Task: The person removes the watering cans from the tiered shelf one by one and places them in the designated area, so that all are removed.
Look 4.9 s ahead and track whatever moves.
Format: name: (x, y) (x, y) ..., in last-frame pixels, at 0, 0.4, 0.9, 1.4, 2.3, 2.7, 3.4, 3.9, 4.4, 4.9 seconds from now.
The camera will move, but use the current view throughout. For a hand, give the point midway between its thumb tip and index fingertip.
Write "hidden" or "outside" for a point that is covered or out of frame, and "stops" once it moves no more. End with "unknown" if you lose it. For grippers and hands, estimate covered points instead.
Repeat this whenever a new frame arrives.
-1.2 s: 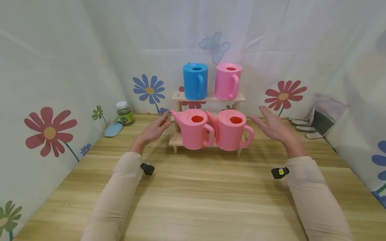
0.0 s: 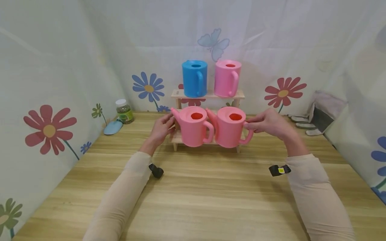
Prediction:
coral pink watering can: (230, 127) (230, 127) (232, 125) (242, 120) (275, 107) (260, 115) (250, 118) (248, 115) (250, 118) (250, 118)
right hand: (239, 125) (239, 126) (241, 119) (253, 114) (283, 104) (264, 112) (253, 116) (249, 115) (255, 108) (222, 111)

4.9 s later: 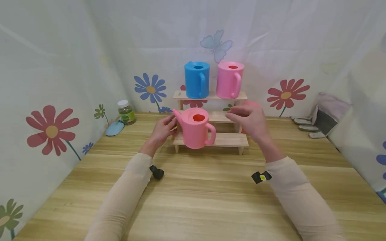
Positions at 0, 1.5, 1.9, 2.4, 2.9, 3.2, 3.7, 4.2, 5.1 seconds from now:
coral pink watering can: (195, 128) (198, 128) (218, 110) (272, 86) (286, 95) (281, 106) (276, 116) stops
right hand: (224, 113) (207, 122) (229, 106) (285, 87) (290, 94) (284, 104) (278, 114) (274, 116) (275, 102)

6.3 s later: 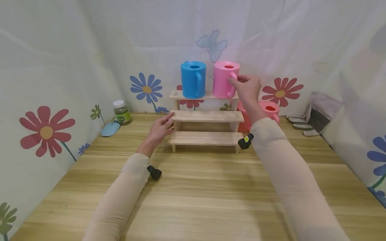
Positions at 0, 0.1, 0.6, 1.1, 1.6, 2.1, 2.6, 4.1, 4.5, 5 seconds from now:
light pink watering can: (226, 80) (226, 79) (227, 80) (238, 84) (256, 100) (267, 106) (269, 126) (257, 133) (257, 133) (257, 130)
right hand: (227, 77) (226, 76) (230, 74) (243, 80) (262, 99) (274, 110) (277, 126) (261, 135) (260, 135) (263, 131)

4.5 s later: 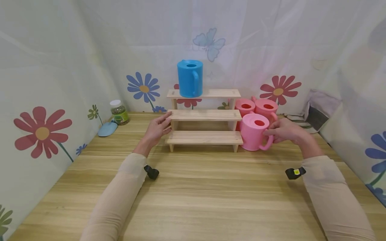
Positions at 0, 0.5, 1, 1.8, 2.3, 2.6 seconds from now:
right hand: (259, 133) (261, 129) (262, 110) (210, 92) (191, 77) (192, 74)

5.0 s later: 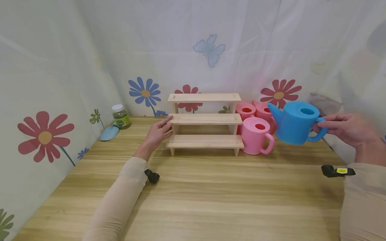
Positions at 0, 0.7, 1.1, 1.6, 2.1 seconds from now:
blue watering can: (297, 123) (291, 133) (288, 140) (284, 140) (282, 139)
right hand: (312, 122) (304, 135) (301, 139) (296, 142) (291, 141)

